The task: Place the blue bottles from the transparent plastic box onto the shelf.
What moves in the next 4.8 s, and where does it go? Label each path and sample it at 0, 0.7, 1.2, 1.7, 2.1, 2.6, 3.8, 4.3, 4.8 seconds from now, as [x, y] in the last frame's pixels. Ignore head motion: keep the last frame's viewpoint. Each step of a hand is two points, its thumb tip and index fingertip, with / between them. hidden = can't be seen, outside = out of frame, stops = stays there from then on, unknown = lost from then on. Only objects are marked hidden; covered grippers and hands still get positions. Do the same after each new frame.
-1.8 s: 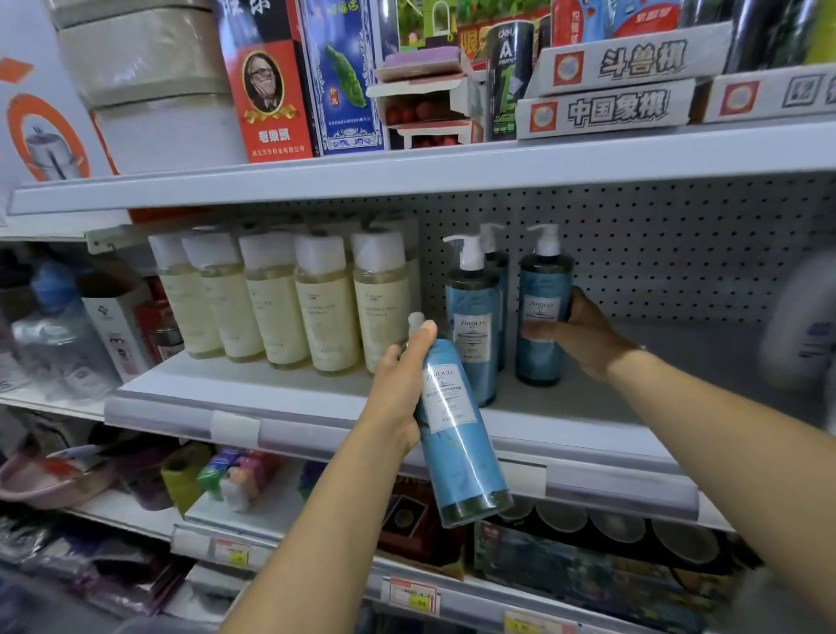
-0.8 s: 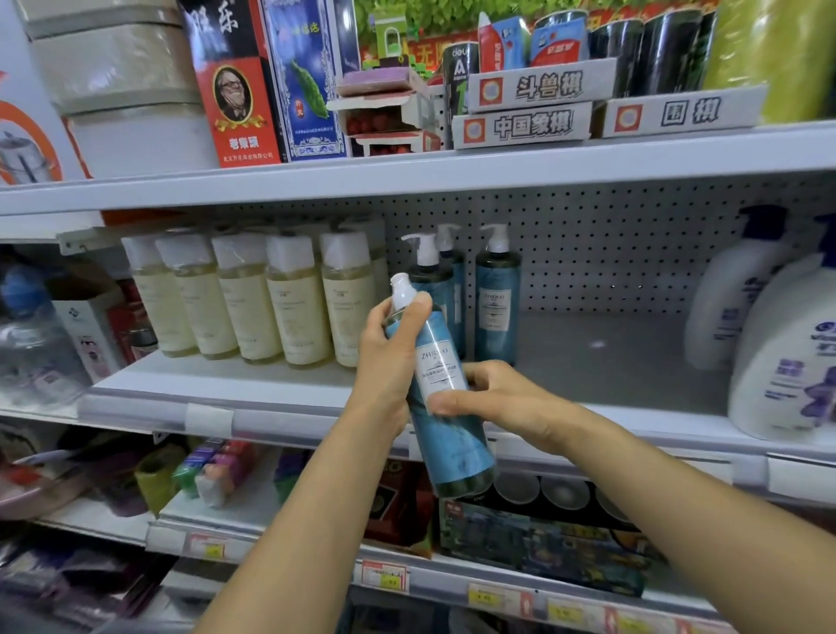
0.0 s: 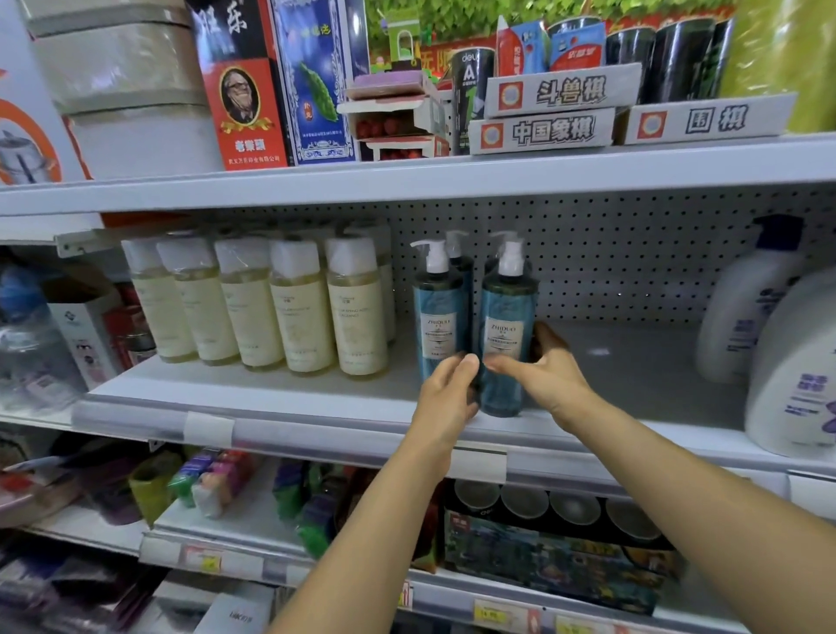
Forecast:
left hand: [474, 359]/[484, 358] [473, 361]/[478, 357] [439, 451]/[447, 448] outside/[382, 632] outside outside outside outside outside
right hand: [483, 357]/[506, 329] [483, 362]/[505, 336] [510, 443]/[505, 416] outside outside outside outside outside outside

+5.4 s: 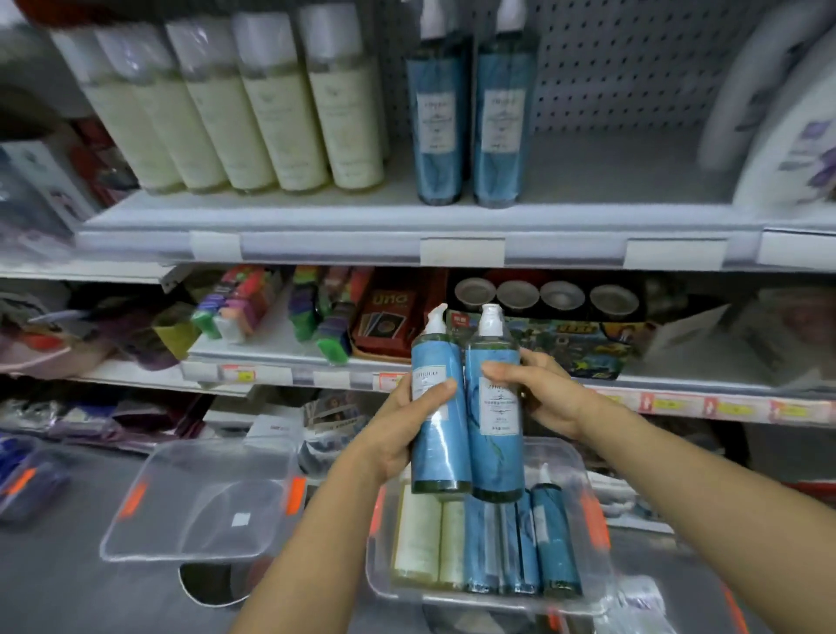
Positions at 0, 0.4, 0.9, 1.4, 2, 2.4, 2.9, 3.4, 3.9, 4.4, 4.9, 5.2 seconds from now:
blue pump bottle: [494, 412] [508, 345] [581, 156] [582, 116] [568, 107] [563, 105] [590, 18] [590, 18] [590, 18] [590, 18] hidden hidden
blue pump bottle: [439, 409] [440, 345] [475, 246] [487, 202] [496, 191] [493, 190] [503, 176] [579, 108] [574, 113] stops
left hand: [460, 388]/[451, 372] [469, 314]/[450, 304] [496, 199]/[477, 214] [508, 158]/[476, 169] [515, 149]/[481, 156] [513, 148]/[474, 154] [535, 142]/[488, 130] [631, 124]/[552, 88] [611, 160]/[535, 149] [597, 166]/[534, 154] [500, 228]/[489, 221] [486, 320]/[483, 315]
right hand: [477, 377]/[475, 363] [496, 286]/[489, 285] [570, 88]/[577, 98] [562, 81]/[591, 52] [534, 154]/[564, 120] [536, 147]/[564, 118] [533, 195]/[522, 191] [552, 173]/[558, 117] [553, 170]/[566, 132] [550, 172]/[563, 135] [575, 186]/[605, 145] [540, 305]/[534, 284]

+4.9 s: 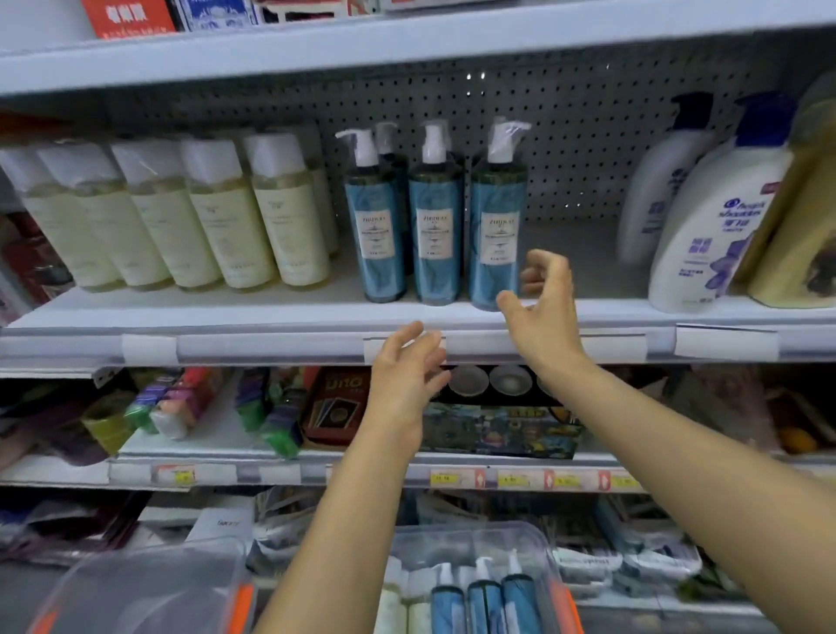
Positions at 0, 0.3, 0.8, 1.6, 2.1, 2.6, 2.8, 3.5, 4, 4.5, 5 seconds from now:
blue pump bottle: [485, 604] [485, 604] [485, 604] [485, 604] [472, 625] [472, 613] [477, 600] [468, 592] [486, 508] [581, 335] [599, 219]
blue pump bottle: [447, 607] [447, 607] [447, 607] outside outside [441, 628] [440, 617] [411, 614] [406, 506] [453, 378] [500, 319]
left hand: [436, 334]/[427, 325] [431, 420]/[430, 413] [434, 535]/[438, 539] [477, 633]/[436, 619] outside/[446, 627] outside/[446, 602] [454, 604]/[447, 587] [436, 538]/[454, 546] [447, 423]/[438, 410] [477, 301]/[447, 313] [491, 264]/[457, 277]
right hand: [504, 292]/[528, 255] [482, 404]/[475, 384] [487, 555]/[488, 545] [465, 597]/[498, 587] [453, 611]/[472, 580] [455, 600]/[470, 579] [451, 560]/[464, 557] [432, 500]/[433, 506] [431, 393]/[439, 402] [533, 246]/[559, 259] [548, 173]/[563, 188]

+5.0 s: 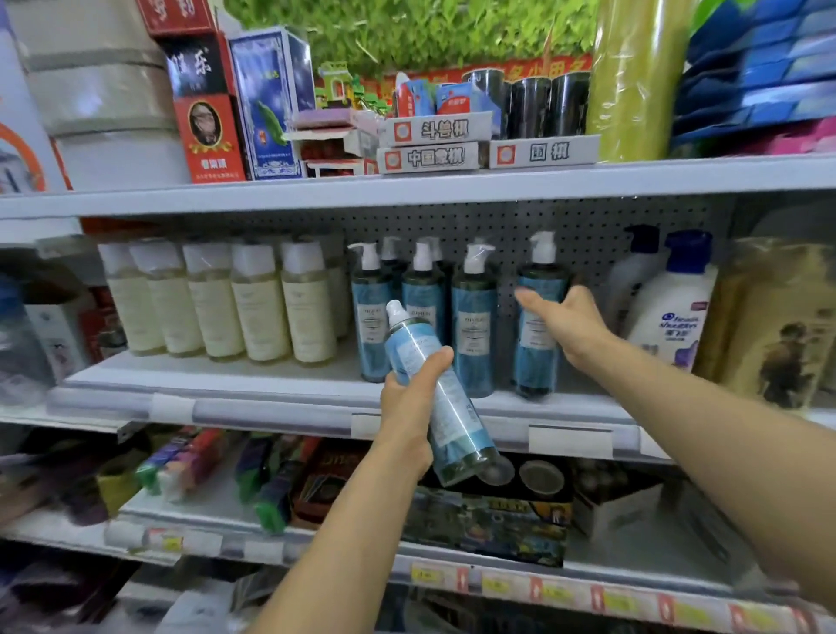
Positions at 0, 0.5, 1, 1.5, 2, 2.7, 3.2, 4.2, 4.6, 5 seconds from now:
blue pump bottle: [538, 324] [537, 323] [532, 313] [545, 272] stops
blue pump bottle: [439, 399] [449, 390] [450, 394] [453, 397] [467, 370] [518, 340] [534, 334] stops
left hand: [455, 355]/[432, 364] [464, 351]/[436, 361] [466, 355]/[437, 363] [446, 349]/[439, 364] [415, 324]/[442, 339] [513, 315]/[504, 312] [507, 331]/[510, 342] [476, 447]/[488, 447] [454, 584]/[465, 588] outside
right hand: [507, 285]/[530, 296] [513, 363]/[539, 338] [502, 352]/[532, 327] [487, 346]/[493, 350] [495, 399]/[453, 393] [497, 388]/[513, 347] [514, 375]/[525, 348] [522, 438]/[520, 403] [495, 630]/[483, 605] outside

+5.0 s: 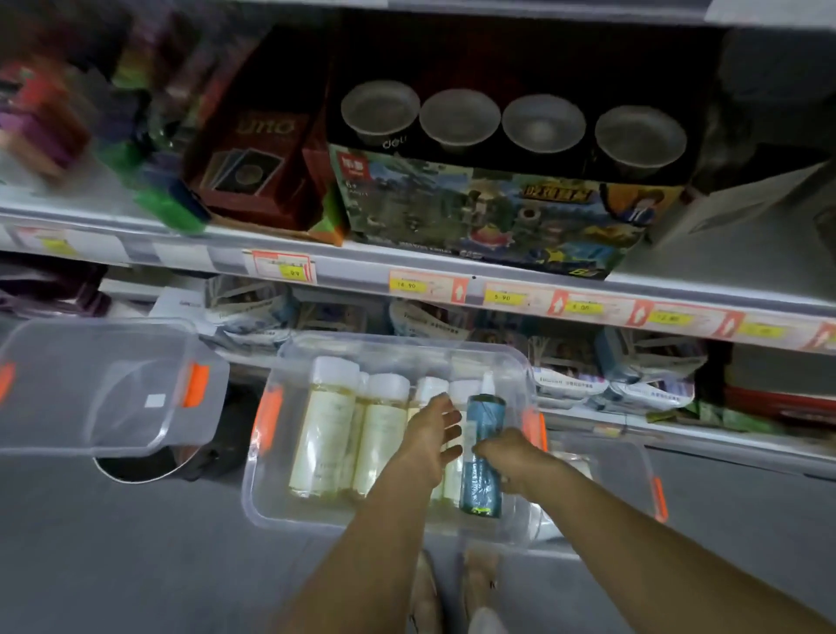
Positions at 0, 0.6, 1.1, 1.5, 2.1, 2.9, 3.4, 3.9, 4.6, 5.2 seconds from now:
blue pump bottle: [482, 451] [473, 450] [456, 447] [431, 402] hidden hidden hidden hidden outside outside
left hand: [448, 396]/[464, 406] [425, 398]/[459, 437] [433, 385]/[449, 414] [414, 291]/[427, 313] unknown
right hand: [473, 456]/[481, 446] [448, 468]/[486, 443] [447, 475]/[448, 431] [419, 507]/[436, 396] [576, 322]/[658, 134] unknown

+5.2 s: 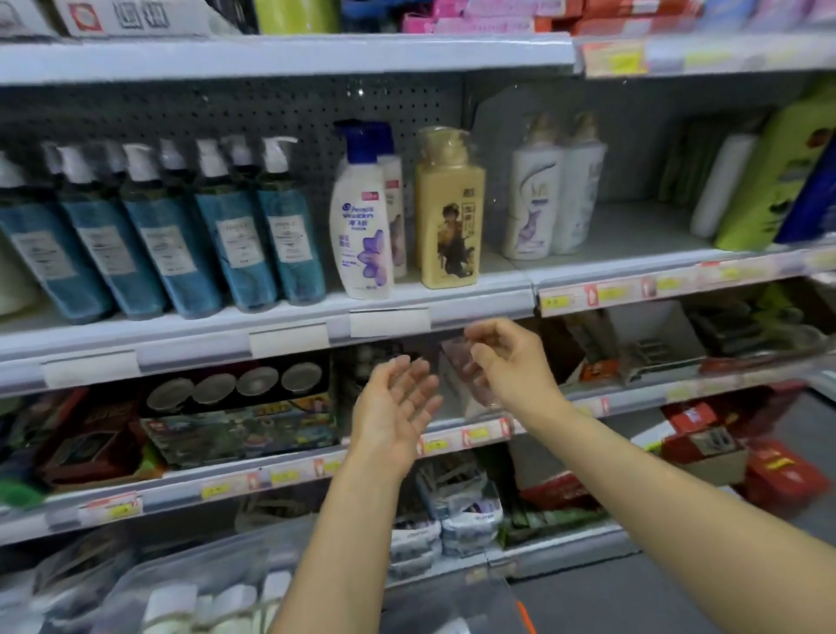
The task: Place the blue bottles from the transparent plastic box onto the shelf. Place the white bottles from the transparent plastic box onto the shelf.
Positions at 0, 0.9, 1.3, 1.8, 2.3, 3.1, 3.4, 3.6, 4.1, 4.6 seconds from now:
white bottle with purple label: outside outside outside outside outside outside outside outside [476, 622] [472, 579]
left hand: [404, 362]/[417, 361] [406, 440]/[419, 439] [370, 525]/[384, 518] outside/[431, 621] outside outside outside outside outside [449, 616]/[451, 624]
right hand: [477, 348]/[466, 336] [476, 423]/[468, 419] [440, 486]/[434, 487] [458, 556]/[450, 561] [466, 626]/[464, 628] outside/[431, 632] outside outside [472, 633]/[475, 625] [445, 559]/[455, 587]

